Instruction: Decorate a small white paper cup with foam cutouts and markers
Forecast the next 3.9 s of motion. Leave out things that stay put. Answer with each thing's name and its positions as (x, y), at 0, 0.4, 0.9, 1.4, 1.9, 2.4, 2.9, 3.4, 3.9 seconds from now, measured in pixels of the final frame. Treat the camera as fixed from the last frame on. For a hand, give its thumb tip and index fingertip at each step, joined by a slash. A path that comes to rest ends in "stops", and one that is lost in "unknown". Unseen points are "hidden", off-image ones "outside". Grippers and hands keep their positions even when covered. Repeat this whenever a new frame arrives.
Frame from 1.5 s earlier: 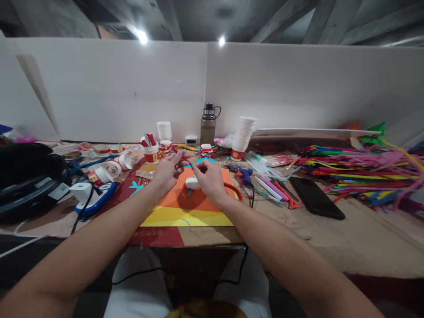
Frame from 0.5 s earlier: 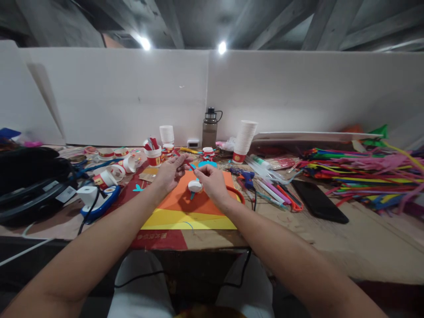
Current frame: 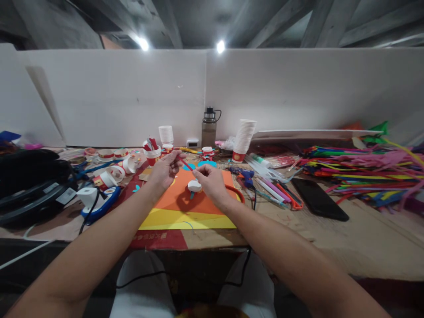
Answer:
red ribbon strip: (185, 163) (184, 159) (186, 164) (183, 167) (181, 173) (180, 177) (180, 175) (179, 175) (187, 175)
scissors with yellow and red handles: (232, 191) (232, 191) (232, 191) (232, 191) (220, 186) (215, 172) (215, 186) stops
left hand: (177, 151)/(180, 152) (174, 149)/(181, 155) (182, 155)/(183, 155) (178, 153)/(180, 154) (185, 158)/(185, 161) (187, 162)/(187, 164) (185, 162)/(185, 162) (185, 164)/(183, 163) (190, 167)/(188, 169)
right hand: (193, 171)/(195, 175) (196, 169)/(198, 174) (193, 173)/(195, 176) (212, 169)/(214, 173) (218, 189)/(221, 183) (214, 186)/(210, 175) (212, 187)/(208, 192) (212, 186)/(211, 193) (210, 186)/(207, 192)

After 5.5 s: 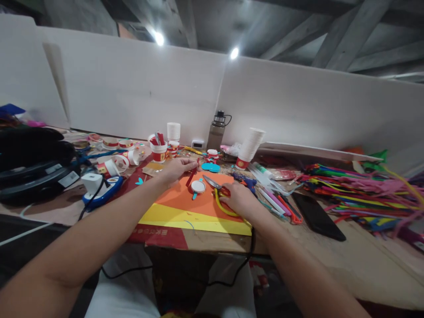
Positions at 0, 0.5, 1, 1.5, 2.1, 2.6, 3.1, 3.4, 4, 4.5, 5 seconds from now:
red ribbon strip: (191, 176) (194, 176) (196, 182) (198, 183) (199, 185) (199, 180) (201, 177) (199, 177) (202, 176) stops
left hand: (200, 163)/(198, 168) (207, 167)/(206, 171) (209, 170)/(208, 174) (206, 176)/(204, 182) (207, 181)/(203, 185) (207, 175)/(205, 181) (208, 175)/(204, 182) (208, 170)/(200, 177) (207, 170)/(200, 174) (207, 168)/(201, 176) (206, 171)/(202, 176)
right hand: (222, 196)/(224, 193) (203, 166)/(202, 165) (208, 167)/(207, 167) (207, 168)/(209, 170) (208, 167)/(211, 169) (209, 168)/(210, 167) (209, 169)/(210, 171) (204, 174)/(203, 176) stops

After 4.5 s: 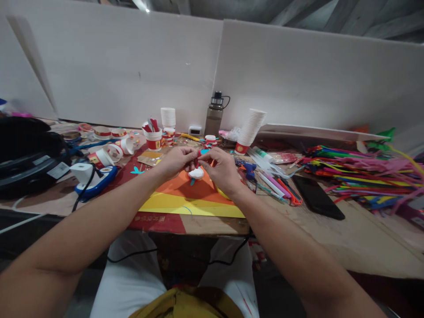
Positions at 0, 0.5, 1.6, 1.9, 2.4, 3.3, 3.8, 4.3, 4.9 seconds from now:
red ribbon strip: (199, 156) (199, 160) (197, 155) (197, 154) (196, 154) (198, 148) (197, 146) (197, 145) (201, 154)
left hand: (203, 152)/(197, 161) (202, 156)/(198, 161) (201, 153)/(199, 160) (199, 153)/(197, 158) (197, 153)/(196, 156) (197, 154)/(198, 148) (196, 153)/(197, 145) (196, 154)/(196, 144) (201, 163)/(202, 148)
right hand: (200, 161)/(199, 163) (201, 160)/(200, 162) (198, 163)/(196, 162) (198, 163)/(194, 161) (199, 162)/(194, 161) (200, 157)/(196, 160) (200, 157)/(194, 154) (201, 156)/(195, 155) (199, 158)/(201, 156)

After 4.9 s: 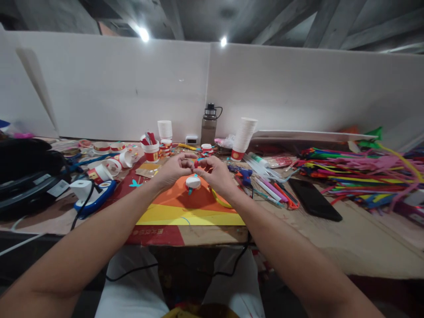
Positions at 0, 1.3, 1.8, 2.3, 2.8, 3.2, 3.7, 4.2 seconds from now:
red ribbon strip: (196, 164) (199, 167) (198, 169) (197, 171) (192, 165) (189, 158) stops
scissors with yellow and red handles: (219, 196) (219, 196) (219, 196) (217, 185) (217, 184) (222, 167) (223, 178) (224, 179)
left hand: (197, 172)/(198, 158) (199, 168)/(202, 170) (202, 172)/(200, 174) (199, 170)/(194, 171) (192, 163)/(190, 164) (188, 159)/(190, 158) (184, 158)/(188, 155) (188, 160)/(191, 157)
right hand: (194, 168)/(196, 166) (198, 164)/(201, 167) (196, 166)/(199, 170) (216, 183)/(220, 182) (224, 192)/(220, 185) (220, 182)/(214, 170) (218, 181)/(215, 188) (220, 182)/(221, 195)

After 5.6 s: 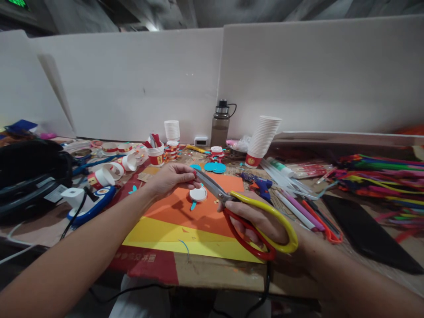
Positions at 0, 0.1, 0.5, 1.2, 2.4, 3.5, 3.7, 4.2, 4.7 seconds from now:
red ribbon strip: (196, 178) (197, 182) (199, 178) (197, 183) (188, 190) (205, 188) (206, 182) (201, 176) (202, 178)
scissors with yellow and red handles: (232, 201) (233, 200) (232, 194) (229, 199) (233, 203) (248, 215) stops
left hand: (197, 175)/(196, 177) (198, 175)/(197, 176) (199, 173)/(198, 174) (198, 174)/(198, 176) (199, 174)/(200, 177) (208, 189)/(207, 193) (206, 182)/(205, 185) (206, 182)/(201, 186) (207, 182)/(201, 187)
right hand: (226, 201)/(224, 215) (227, 198)/(223, 210) (223, 203)/(220, 188) (226, 204)/(220, 193) (238, 208)/(238, 202) (209, 185)/(211, 192) (207, 179)/(211, 187) (205, 183)/(208, 189) (207, 184)/(210, 192)

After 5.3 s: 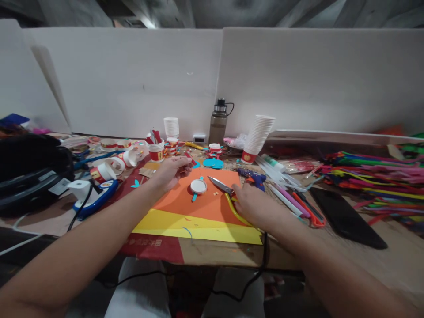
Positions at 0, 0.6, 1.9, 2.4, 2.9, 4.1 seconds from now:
scissors with yellow and red handles: (231, 194) (231, 183) (227, 191) stops
right hand: (238, 199)/(236, 196) (227, 188)/(221, 180) (219, 196)/(223, 204) (218, 196)/(220, 202) stops

